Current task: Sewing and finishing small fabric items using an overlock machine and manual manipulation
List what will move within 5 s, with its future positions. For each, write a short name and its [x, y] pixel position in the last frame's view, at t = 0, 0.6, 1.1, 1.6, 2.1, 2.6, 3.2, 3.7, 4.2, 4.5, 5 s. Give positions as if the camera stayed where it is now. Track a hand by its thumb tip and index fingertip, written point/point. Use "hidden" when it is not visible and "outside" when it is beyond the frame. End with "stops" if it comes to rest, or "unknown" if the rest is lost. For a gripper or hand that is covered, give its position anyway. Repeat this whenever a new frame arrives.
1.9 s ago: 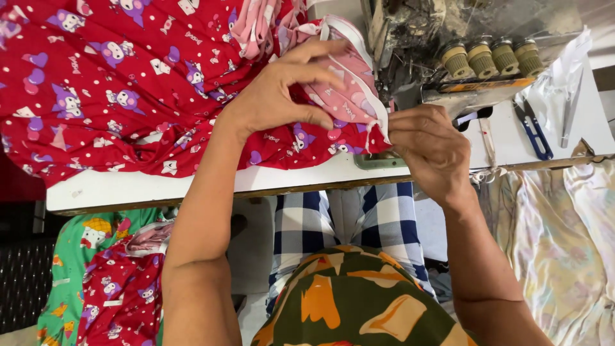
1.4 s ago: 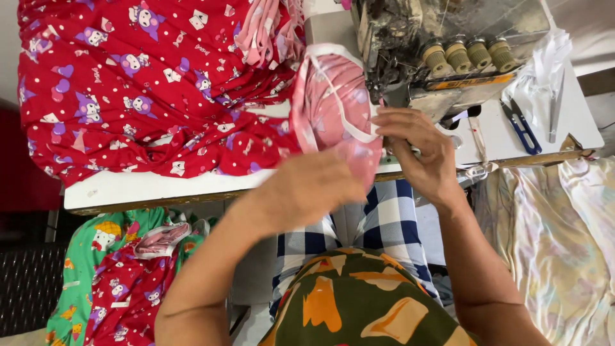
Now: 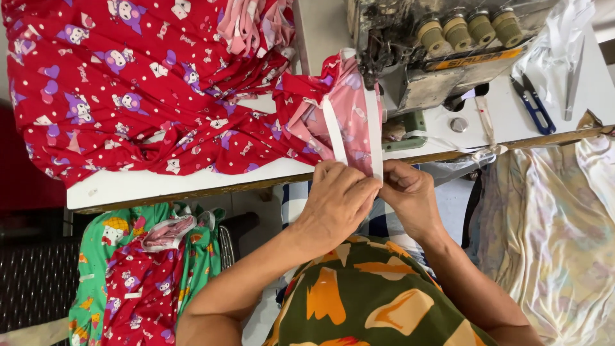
red cartoon-print garment: [293, 120] [293, 116] [291, 120] [255, 134] [285, 135] [275, 141] [270, 150] [280, 119] [276, 139] [258, 143] [258, 132]
left hand: [375, 187]/[378, 185] [375, 148]/[371, 152] [373, 131]/[369, 132] [330, 101]/[342, 84] [274, 116]/[284, 116] [253, 120]/[242, 131] [257, 126]/[248, 134] [288, 197]/[280, 202] [360, 214]/[369, 194] [344, 147]/[361, 138] [334, 139]/[355, 125]
right hand: [365, 182]/[368, 172] [372, 167]/[375, 155] [372, 153]/[385, 144] [378, 143]/[390, 138] [389, 137]/[386, 127] [341, 152]/[337, 154] [340, 169]/[340, 158] [350, 121]/[336, 111] [380, 209]/[374, 208] [387, 217]/[379, 217] [390, 201]/[372, 203]

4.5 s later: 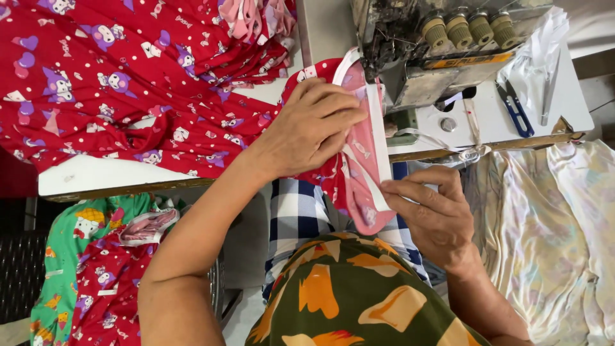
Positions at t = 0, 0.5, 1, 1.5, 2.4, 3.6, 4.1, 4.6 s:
red cartoon-print garment: [264, 120] [263, 111] [258, 106] [285, 117] [262, 161] [257, 137] [286, 124] [281, 130]
left hand: [349, 129]/[367, 121] [338, 123]/[361, 108] [345, 114]/[356, 99] [324, 91]/[331, 86] [307, 331]/[309, 318] [336, 135]/[349, 121] [326, 75]/[336, 62] [333, 118]/[347, 97]
right hand: [391, 197]/[384, 197] [393, 183]/[374, 185] [401, 171]/[384, 172] [383, 122]/[374, 122] [354, 160]/[347, 157] [382, 208]/[378, 207] [371, 146]/[369, 147] [369, 113]/[363, 116]

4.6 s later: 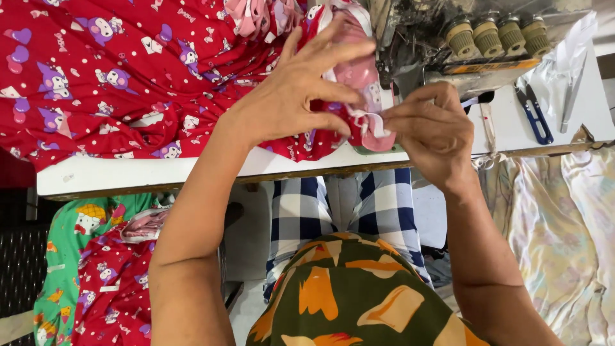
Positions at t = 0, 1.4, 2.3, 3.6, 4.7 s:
red cartoon-print garment: [293, 139] [268, 130] [298, 126] [258, 123] [232, 132]
blue thread snips: [534, 114] [534, 114] [534, 114] [534, 114] [549, 115]
left hand: [351, 128]/[366, 105] [363, 138]/[366, 121] [393, 209]/[385, 206] [356, 84]/[368, 82] [329, 97]/[323, 82]
right hand: [389, 124]/[383, 127] [406, 207]/[402, 215] [391, 181]/[387, 185] [379, 136]/[365, 111] [561, 146]/[548, 145]

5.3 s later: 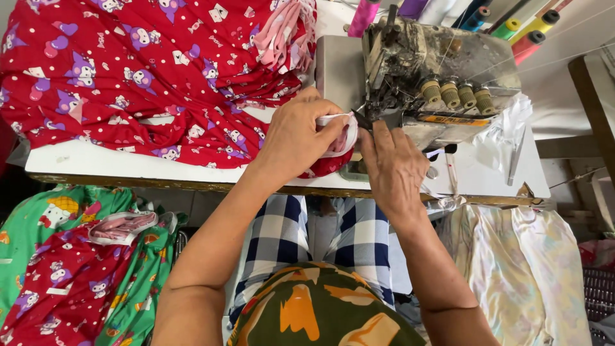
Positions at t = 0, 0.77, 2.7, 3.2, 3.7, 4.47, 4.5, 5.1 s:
red cartoon-print garment: [245, 135] hidden outside [46, 312] stops
red cartoon-print garment: hidden hidden hidden [159, 39] [170, 35] [155, 32] [154, 31] [91, 198]
blue thread snips: [367, 125] hidden [489, 174] stops
right hand: [362, 133]/[375, 124] [492, 157]/[501, 155] [363, 245]/[352, 229] [353, 253]/[344, 246] [343, 257]/[335, 251] [315, 261]/[307, 238] [313, 260]/[303, 234] [273, 173]/[277, 164]

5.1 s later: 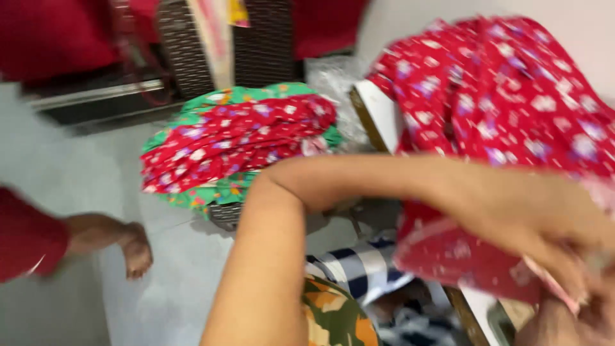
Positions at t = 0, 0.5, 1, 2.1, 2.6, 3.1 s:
red cartoon-print garment: [490, 154] [554, 234] [546, 235] [566, 229] [582, 282] [527, 265]
left hand: [577, 302]/outside outside outside outside [571, 241]/[565, 219] [548, 254]/[535, 249]
right hand: [558, 264]/[568, 264] [600, 328]/outside outside/[608, 344] [559, 344]/outside outside outside

